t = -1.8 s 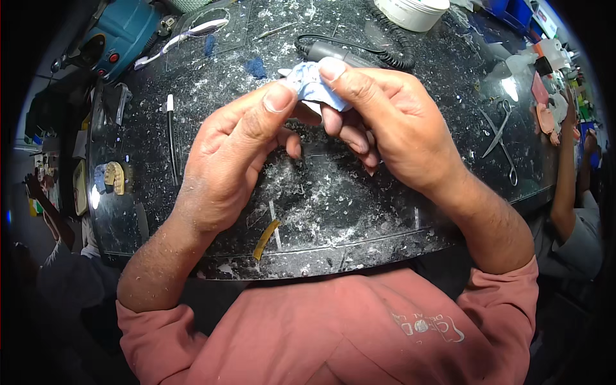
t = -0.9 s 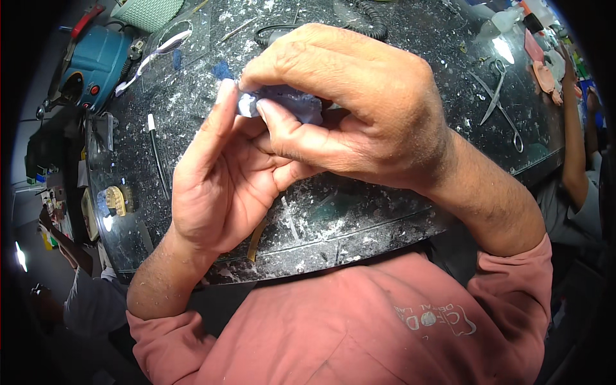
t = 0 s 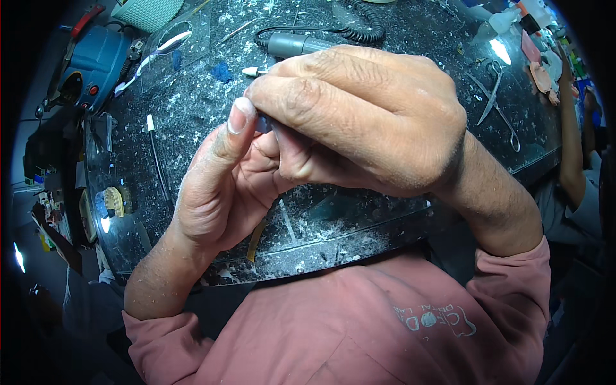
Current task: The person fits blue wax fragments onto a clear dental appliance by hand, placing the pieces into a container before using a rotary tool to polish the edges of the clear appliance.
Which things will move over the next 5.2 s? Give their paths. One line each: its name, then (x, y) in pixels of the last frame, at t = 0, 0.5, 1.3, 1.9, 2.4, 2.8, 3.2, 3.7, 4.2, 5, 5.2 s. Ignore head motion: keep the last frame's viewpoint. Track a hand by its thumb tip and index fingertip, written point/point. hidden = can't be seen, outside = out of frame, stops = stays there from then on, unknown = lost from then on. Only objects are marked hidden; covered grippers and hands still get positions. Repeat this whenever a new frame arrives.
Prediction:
light blue dental model: (264, 123) (285, 118) (278, 125) (285, 121) (276, 129) (242, 94) (263, 99) (282, 101) (191, 61) (207, 101) (208, 104)
clear dental appliance: hidden hidden hidden hidden hidden (247, 82) (264, 91) (310, 35) (236, 55) stops
dark blue wax fragment: (222, 72) (222, 72) (222, 72) (222, 72) (222, 72) (222, 72) (222, 72) (222, 72) (229, 74) (241, 78) (243, 78)
left hand: (206, 104)/(297, 99) (204, 103)/(300, 101) (230, 101)/(297, 102) (227, 105)/(302, 106) (226, 101)/(305, 99) (226, 127)/(234, 80) (260, 129)/(253, 88) (270, 130)/(274, 101) (158, 78)/(195, 46) (195, 104)/(232, 84) (191, 102)/(238, 84)
right hand: (283, 132)/(276, 95) (293, 117)/(268, 91) (284, 122)/(276, 95) (287, 123)/(265, 98) (287, 122)/(267, 97) (303, 93)/(275, 58) (278, 110)/(259, 64) (345, 29)/(332, 9) (329, 38)/(313, 25) (251, 60)/(255, 48) (270, 56)/(264, 43)

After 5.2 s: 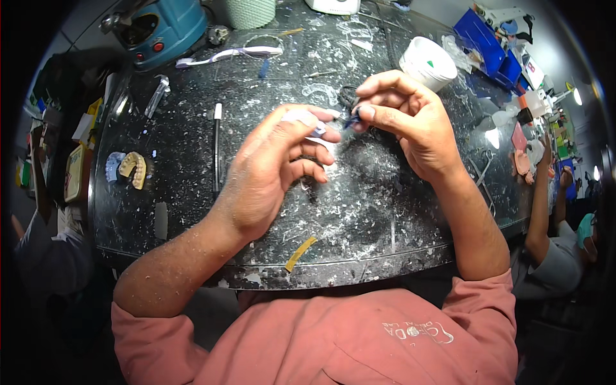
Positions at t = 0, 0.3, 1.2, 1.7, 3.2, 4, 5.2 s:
light blue dental model: (306, 122) (304, 124) (302, 141) (305, 133) (323, 169) (295, 138) (286, 113)
clear dental appliance: (322, 93) (322, 93) (322, 93) (322, 93) (322, 93) (322, 93) (308, 117)
dark blue wax fragment: (352, 118) (369, 140) (352, 146) (357, 143) (379, 153) (343, 130) (325, 129)
left hand: (303, 115)/(328, 118) (292, 106)/(325, 117) (330, 150)/(329, 121) (331, 137)/(327, 115) (325, 175)/(346, 95) (315, 136)/(315, 96) (303, 113)/(311, 88)
right hand: (368, 111)/(364, 98) (358, 122)/(341, 113) (368, 134)/(356, 116) (350, 141)/(344, 140) (350, 165)/(366, 136) (344, 147)/(341, 128) (333, 107)/(323, 91)

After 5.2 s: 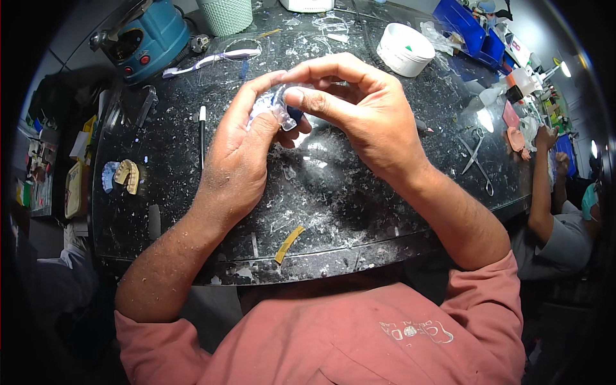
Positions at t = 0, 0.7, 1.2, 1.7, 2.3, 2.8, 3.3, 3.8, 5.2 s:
light blue dental model: (264, 108) (271, 120) (274, 113) (272, 102) (286, 121) (284, 112) (297, 119) (301, 108) (320, 119)
clear dental appliance: (281, 106) (285, 104) (277, 108) (275, 95) (287, 112) (286, 102) (298, 111) (310, 100) (321, 115)
dark blue wax fragment: (294, 113) (294, 116) (291, 111) (288, 105) (300, 112) (304, 108) (315, 122) (320, 105) (334, 129)
left hand: (278, 105)/(287, 82) (292, 116)/(294, 82) (281, 109)/(282, 82) (268, 106)/(269, 65) (272, 91)/(293, 122) (260, 85)/(292, 115) (266, 92)/(299, 127) (265, 92)/(284, 118) (265, 105)/(309, 113)
right hand: (304, 94)/(295, 81) (311, 105)/(304, 96) (303, 118)/(306, 103) (304, 96)/(290, 124) (307, 97)/(295, 137) (311, 92)/(296, 132) (304, 94)/(306, 146) (318, 77)/(322, 138) (309, 129)/(310, 102)

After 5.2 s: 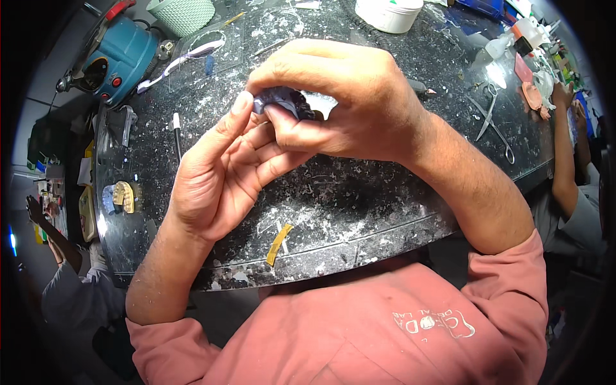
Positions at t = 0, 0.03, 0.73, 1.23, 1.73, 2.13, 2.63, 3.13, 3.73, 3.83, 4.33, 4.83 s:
light blue dental model: (287, 102) (287, 102) (288, 103) (283, 102) (278, 102) (272, 92) (268, 95) (277, 99) (228, 130) (225, 131) (224, 130) (231, 132)
clear dental appliance: (287, 97) (287, 97) (290, 99) (292, 117) (294, 134) (296, 147) stops
dark blue wax fragment: (306, 110) (307, 110) (312, 112) (305, 104) (298, 96) (294, 91) (287, 90) (285, 81) (265, 80) (268, 80) (275, 99) (293, 105)
left hand: (224, 101)/(278, 97) (226, 101)/(279, 98) (224, 101)/(279, 95) (240, 108)/(282, 103) (246, 103)/(288, 101) (236, 98)/(284, 88) (231, 102)/(274, 87) (235, 107)/(276, 91) (274, 120)/(277, 105) (270, 121)/(273, 109) (271, 124)/(269, 119) (283, 135)/(275, 125)
right hand: (273, 117)/(265, 87) (273, 120)/(266, 89) (266, 113)/(276, 82) (296, 90)/(277, 65) (290, 102)/(270, 84) (334, 36)/(326, 19) (289, 77)/(285, 72) (277, 72)/(276, 70) (270, 76)/(270, 52) (271, 76)/(268, 53) (297, 42)/(286, 74) (293, 109)/(266, 72)

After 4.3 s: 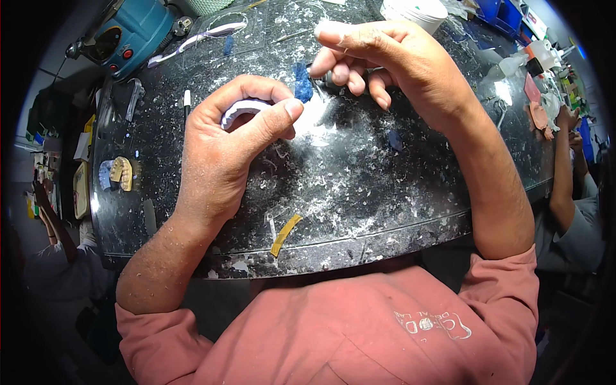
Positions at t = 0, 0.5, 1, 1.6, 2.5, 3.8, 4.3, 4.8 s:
light blue dental model: (244, 109) (253, 112) (249, 110) (234, 114) (289, 111) (277, 91) (276, 98) (285, 101)
clear dental appliance: (316, 136) (316, 136) (316, 136) (316, 136) hidden (277, 67) (286, 76) (293, 87)
dark blue wax fragment: (303, 84) (321, 92) (316, 88) (315, 84) (274, 104) (275, 82) (278, 93) (284, 96)
left hand: (296, 108)/(293, 103) (307, 122)/(299, 110) (298, 120)/(292, 111) (300, 111)/(294, 101) (251, 89)/(322, 74) (245, 92)/(297, 72) (236, 92)/(306, 73) (256, 95)/(302, 73)
right hand: (335, 30)/(314, 61) (328, 94)/(301, 54) (335, 78)/(322, 69) (330, 65)/(316, 69) (292, 97)/(290, 81) (304, 78)/(302, 70) (303, 89)/(324, 77) (302, 96)/(328, 80)

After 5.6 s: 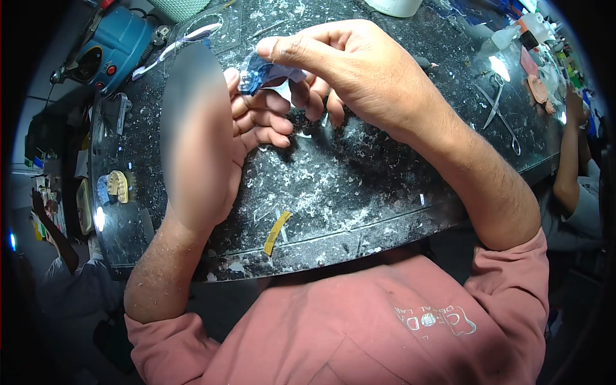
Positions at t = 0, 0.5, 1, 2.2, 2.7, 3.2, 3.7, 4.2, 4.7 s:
light blue dental model: (274, 75) (285, 78) (280, 87) (270, 82) (275, 72) (291, 85) (291, 98) (313, 112) (299, 91)
clear dental appliance: (262, 65) (276, 71) (273, 79) (257, 73) (258, 63) (274, 75) (288, 87) (300, 99) (292, 85)
dark blue wax fragment: (254, 76) (267, 79) (261, 86) (253, 82) (259, 69) (259, 78) (261, 93) (300, 107) (271, 92)
left hand: (216, 80)/(266, 80) (236, 76)/(264, 81) (232, 76)/(264, 116) (220, 73)/(260, 101) (211, 76)/(287, 71) (214, 81)/(275, 68) (230, 85)/(285, 73) (260, 96)/(305, 92) (231, 82)/(291, 84)
right hand: (269, 51)/(278, 82) (265, 47)/(281, 86) (261, 56)/(281, 111) (272, 54)/(273, 89) (288, 44)/(300, 71) (274, 85)/(264, 57) (282, 103)/(264, 75) (343, 26)/(334, 9) (294, 95)/(273, 69)

